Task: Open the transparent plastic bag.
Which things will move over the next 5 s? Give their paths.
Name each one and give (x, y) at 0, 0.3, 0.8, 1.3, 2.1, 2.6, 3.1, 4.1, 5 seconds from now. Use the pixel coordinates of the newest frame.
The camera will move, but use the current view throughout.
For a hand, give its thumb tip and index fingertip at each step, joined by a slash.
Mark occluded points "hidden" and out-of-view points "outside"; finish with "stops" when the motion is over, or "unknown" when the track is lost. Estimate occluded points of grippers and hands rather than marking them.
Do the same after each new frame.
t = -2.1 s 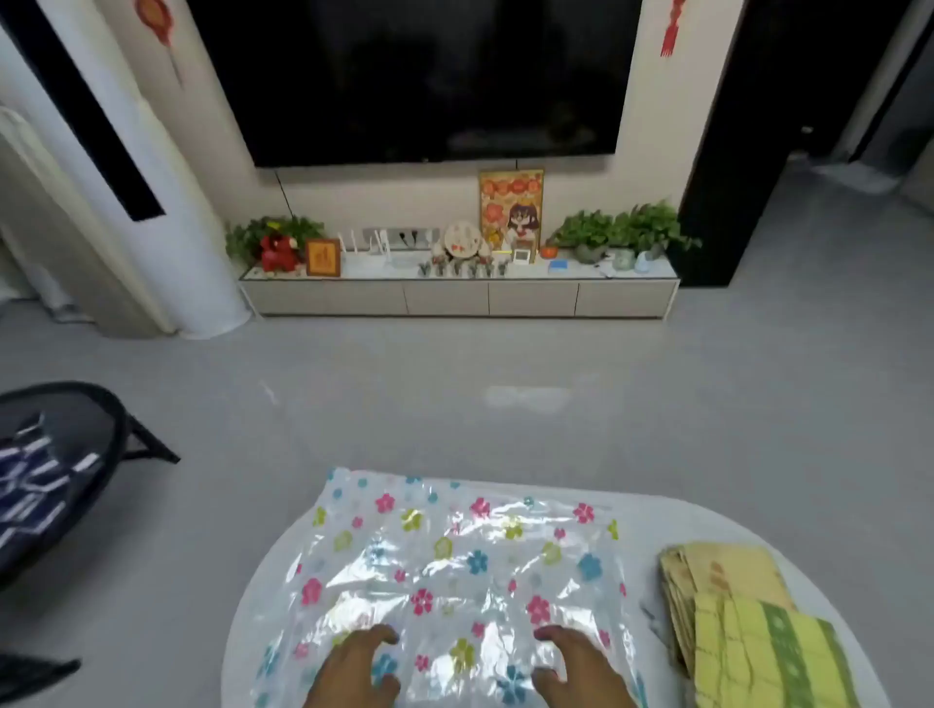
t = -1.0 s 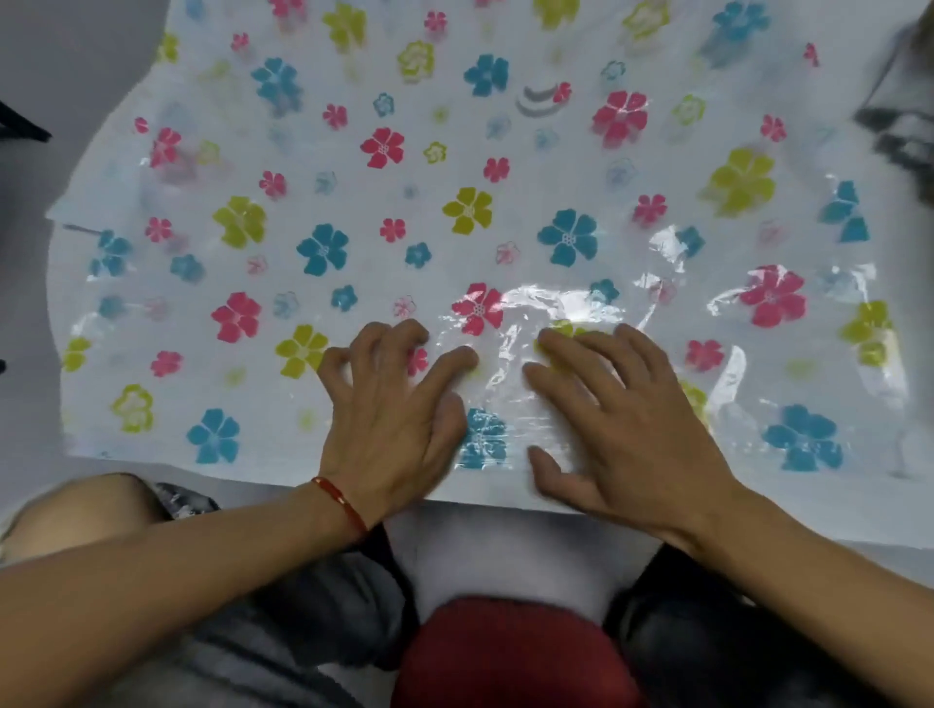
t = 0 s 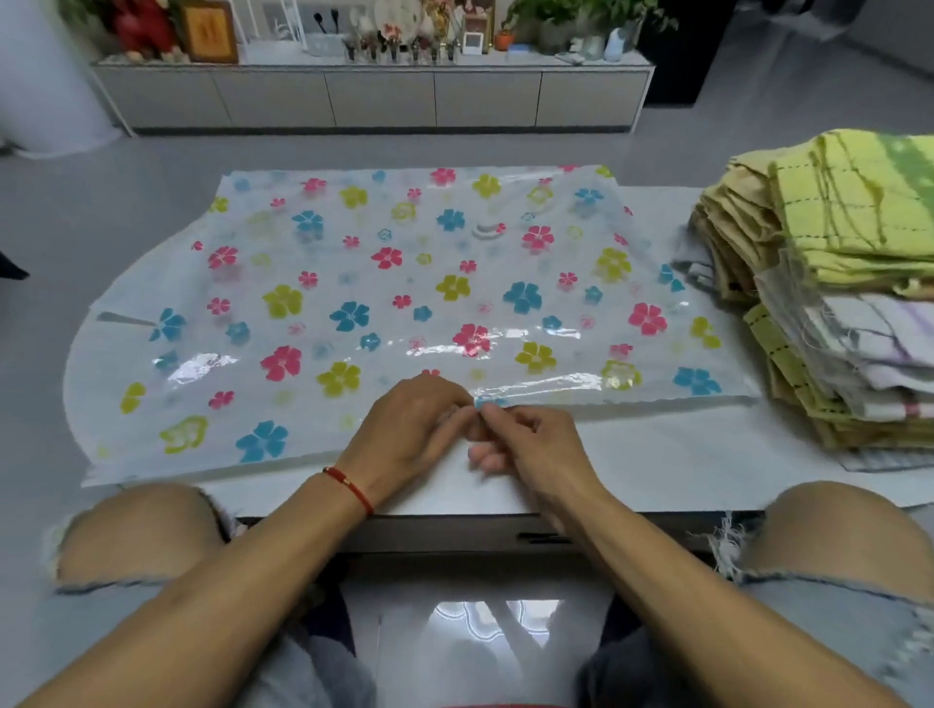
transparent floral plastic bag: (423, 292) (422, 294) (417, 299) (427, 290) (444, 282) (436, 278) (427, 290) (398, 299) (429, 298)
left hand: (471, 407)/(472, 408) (479, 399)/(486, 394) (469, 394)/(476, 395) (477, 424)/(491, 402) (451, 391)/(483, 386) (424, 340)/(467, 314) (411, 370)/(482, 321) (523, 325)/(574, 276) (420, 393)/(468, 365)
right hand: (485, 405)/(475, 429) (487, 403)/(479, 417) (484, 412)/(473, 425) (489, 417)/(477, 448) (501, 416)/(501, 450) (518, 442)/(506, 386) (569, 445)/(560, 363) (602, 455)/(651, 373) (507, 433)/(501, 456)

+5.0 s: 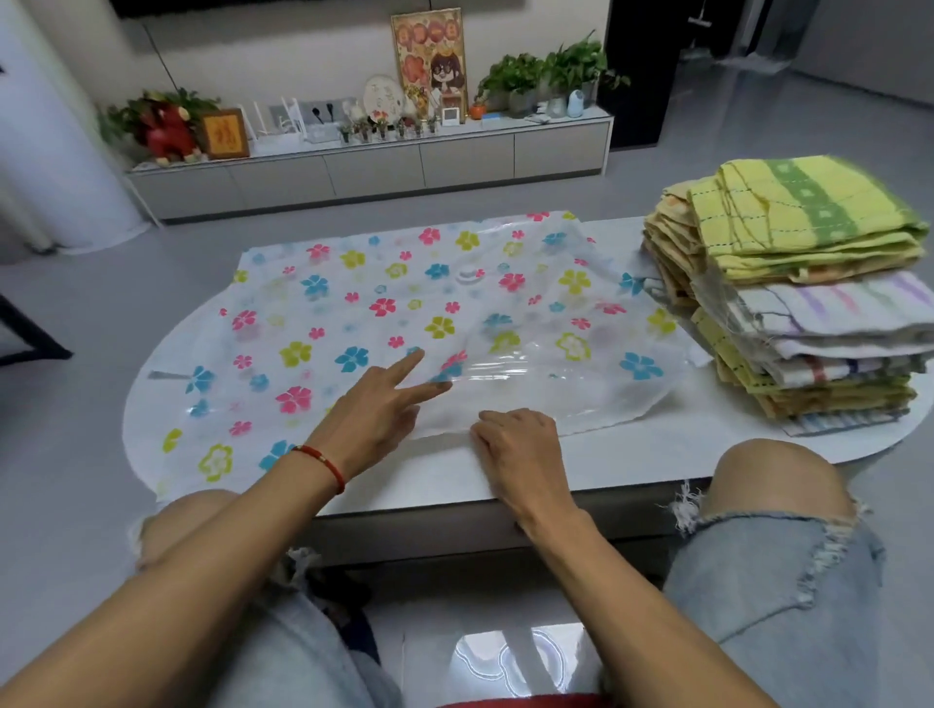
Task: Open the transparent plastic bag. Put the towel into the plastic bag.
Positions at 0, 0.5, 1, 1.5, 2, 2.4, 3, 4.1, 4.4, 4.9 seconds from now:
transparent floral plastic bag: (416, 328) (421, 309) (423, 322) (440, 330) (445, 333) (448, 335) (435, 332) (370, 353) (396, 333) (400, 330)
yellow-green checked towel: (806, 212) (806, 212) (806, 212) (806, 212) (806, 212) (806, 212) (806, 212) (806, 212) (777, 209) (782, 219)
left hand: (414, 405)/(451, 378) (409, 357)/(418, 322) (340, 339)/(364, 333) (335, 394)/(364, 383) (306, 414)/(341, 369) (255, 350)/(283, 343) (231, 344)/(275, 312) (442, 335)/(457, 253) (473, 307)/(479, 220) (474, 297)/(468, 207)
right hand: (490, 433)/(488, 453) (426, 431)/(427, 393) (428, 468)/(421, 468) (380, 434)/(361, 431) (346, 434)/(347, 446) (360, 479)/(360, 493) (335, 481)/(336, 489) (577, 313)/(573, 301) (828, 205)/(822, 190) (817, 220)/(828, 165)

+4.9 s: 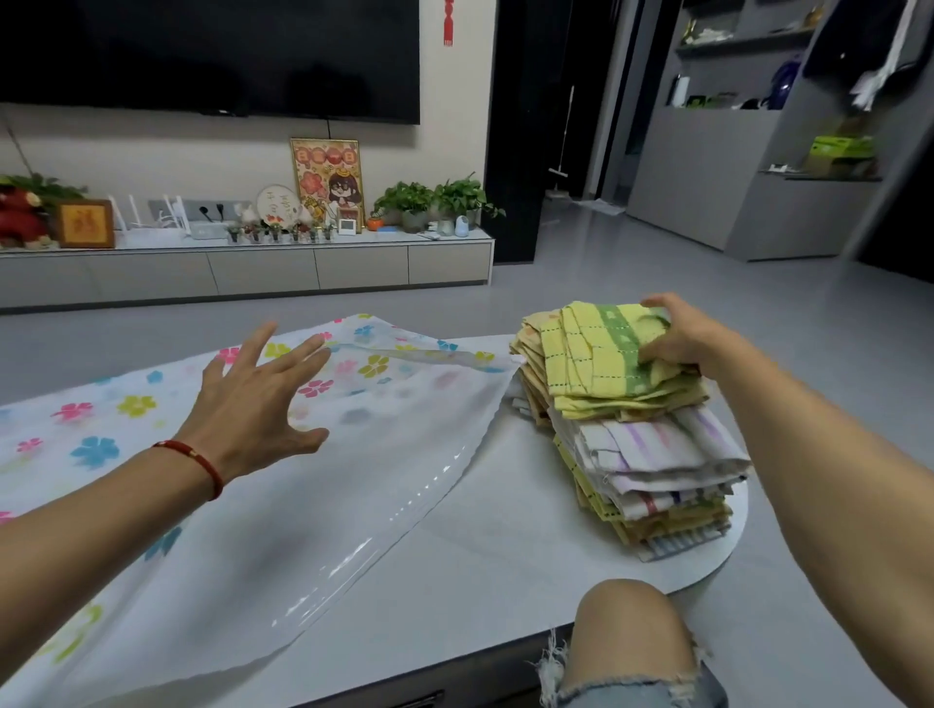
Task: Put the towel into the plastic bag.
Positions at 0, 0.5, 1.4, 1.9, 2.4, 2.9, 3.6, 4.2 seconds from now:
transparent floral plastic bag: (233, 482) (182, 493) (196, 484) (227, 481) (207, 493) (155, 513) (167, 497) (182, 482)
yellow-green checked towel: (613, 355) (384, 485) (363, 383) (367, 394) (367, 394) (367, 394) (367, 394) (355, 385)
yellow towel with tan lettering: (534, 336) (534, 336) (534, 336) (613, 362) (600, 384) (270, 448) (245, 418) (222, 426)
left hand: (328, 436)/(323, 342) (301, 410)/(305, 312) (312, 409)/(318, 317) (328, 448)/(350, 379) (299, 437)/(326, 353) (285, 370)/(306, 300) (244, 417)/(292, 320) (255, 436)/(289, 322)
right hand: (637, 359)/(639, 313) (430, 435)/(389, 416) (403, 412)/(389, 398) (665, 366)/(656, 344) (605, 361)/(569, 335) (299, 459)/(292, 435) (253, 446)/(255, 435) (356, 417)/(366, 412)

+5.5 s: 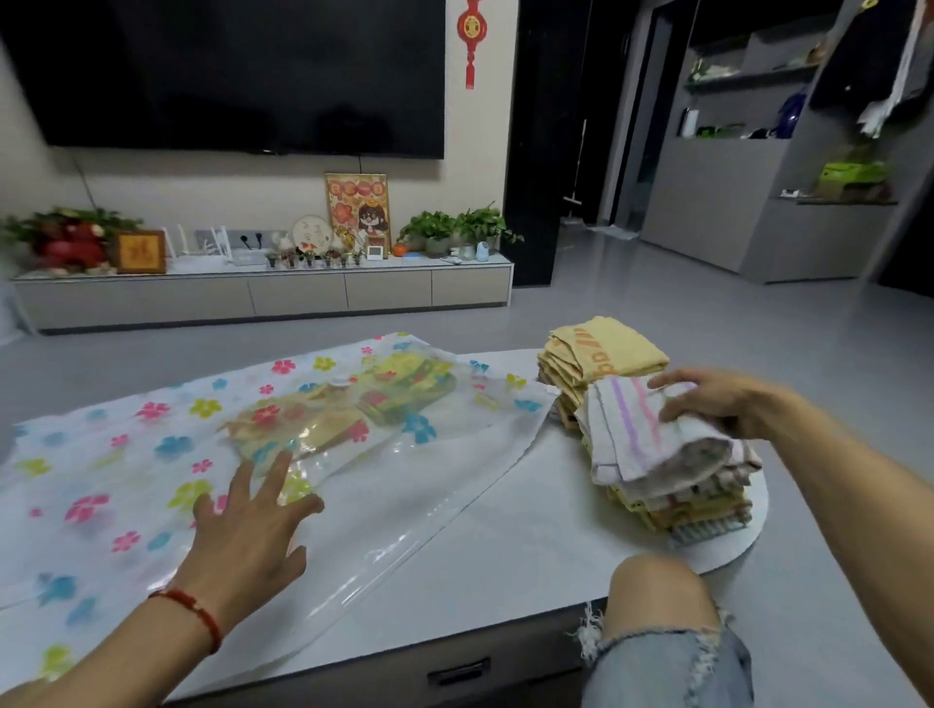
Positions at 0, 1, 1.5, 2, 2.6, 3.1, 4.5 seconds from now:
transparent floral plastic bag: (277, 474) (309, 452) (312, 445) (315, 438) (285, 471) (300, 482) (284, 446)
white towel with pastel stripes: (654, 431) (230, 444) (208, 446) (189, 448) (206, 447) stops
white towel with red and blue stripes: hidden (571, 408) (571, 408) (571, 408) (571, 408) (656, 426) (396, 371)
left hand: (309, 547)/(325, 502) (217, 512)/(264, 379) unknown
right hand: (659, 417)/(647, 392) (241, 436)/(251, 395) unknown

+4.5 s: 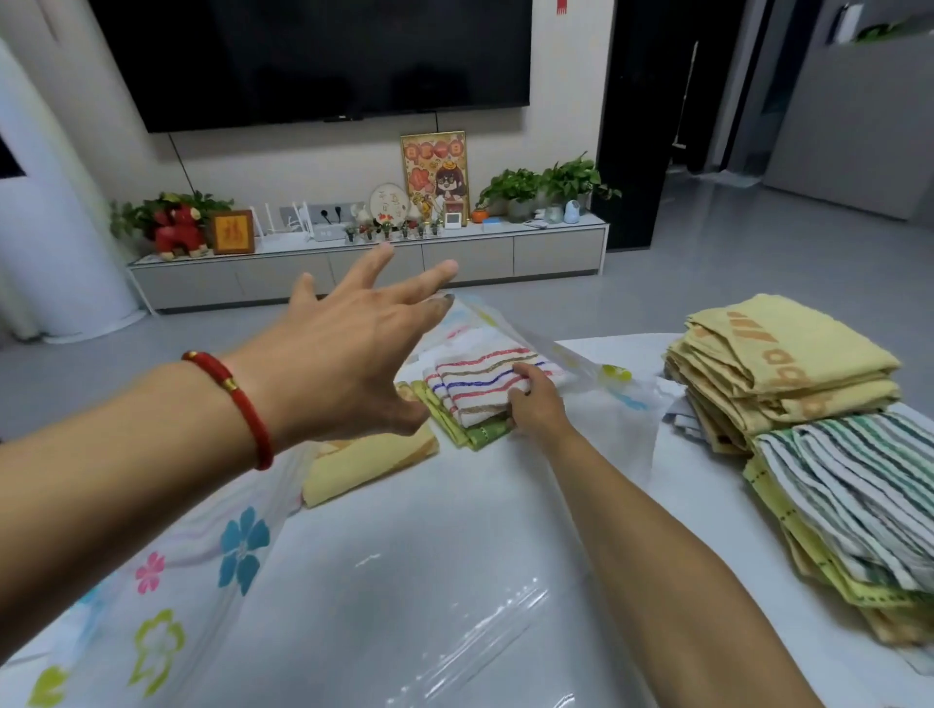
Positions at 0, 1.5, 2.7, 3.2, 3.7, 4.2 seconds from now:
transparent floral plastic bag: (343, 511) (354, 537) (329, 514) (382, 523) (385, 527) (322, 561)
yellow towel with tan lettering: (788, 343) (884, 450) (367, 448) (468, 494) stops
white towel with green and black stripes: (861, 482) (861, 482) (861, 482) (840, 483) (844, 478) (795, 538)
left hand: (432, 414)/(456, 287) (428, 530)/(438, 438) (404, 376)/(408, 350) (511, 494)/(496, 395) (486, 536)/(477, 434) (377, 608)/(360, 517)
right hand: (521, 391)/(515, 373) (892, 408)/(830, 372) (366, 467)/(358, 443) (887, 458)/(855, 439) outside/(927, 468) (909, 561)/(873, 519)

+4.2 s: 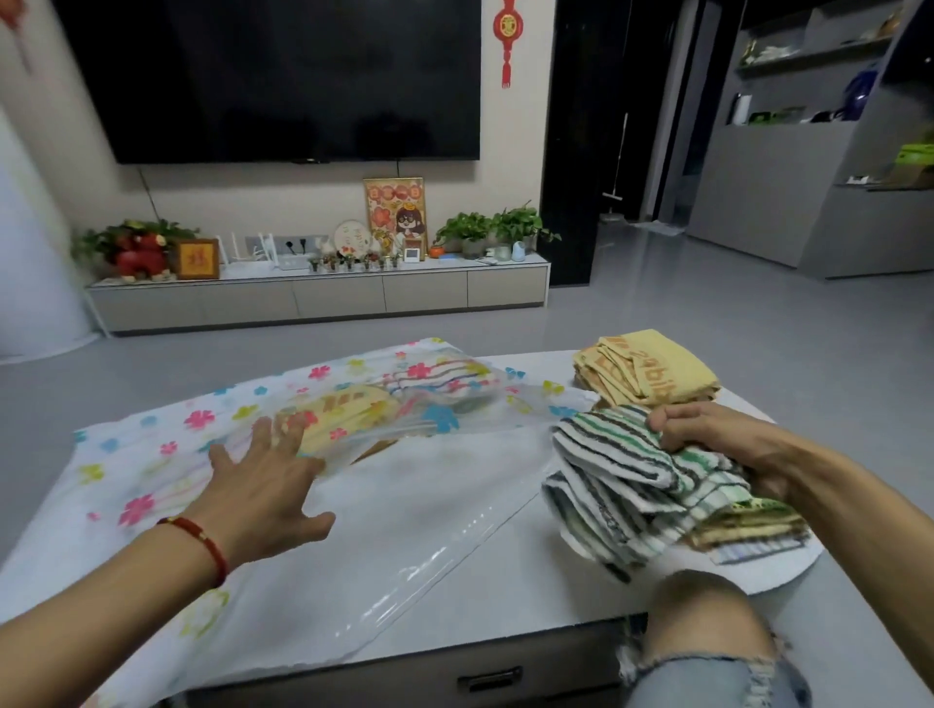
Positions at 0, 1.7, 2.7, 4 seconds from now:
transparent floral plastic bag: (299, 489) (334, 445) (354, 457) (333, 454)
white towel with green and black stripes: (642, 482) (246, 439) (231, 439) hidden
yellow-green checked towel: (752, 511) (752, 511) (695, 457) (471, 419)
left hand: (339, 517)/(327, 463) (247, 497)/(284, 354) (430, 435)/(433, 389) (423, 410)/(419, 351)
right hand: (660, 457)/(653, 442) (222, 502)/(216, 482) (725, 454)/(707, 431) (493, 434)/(497, 406)

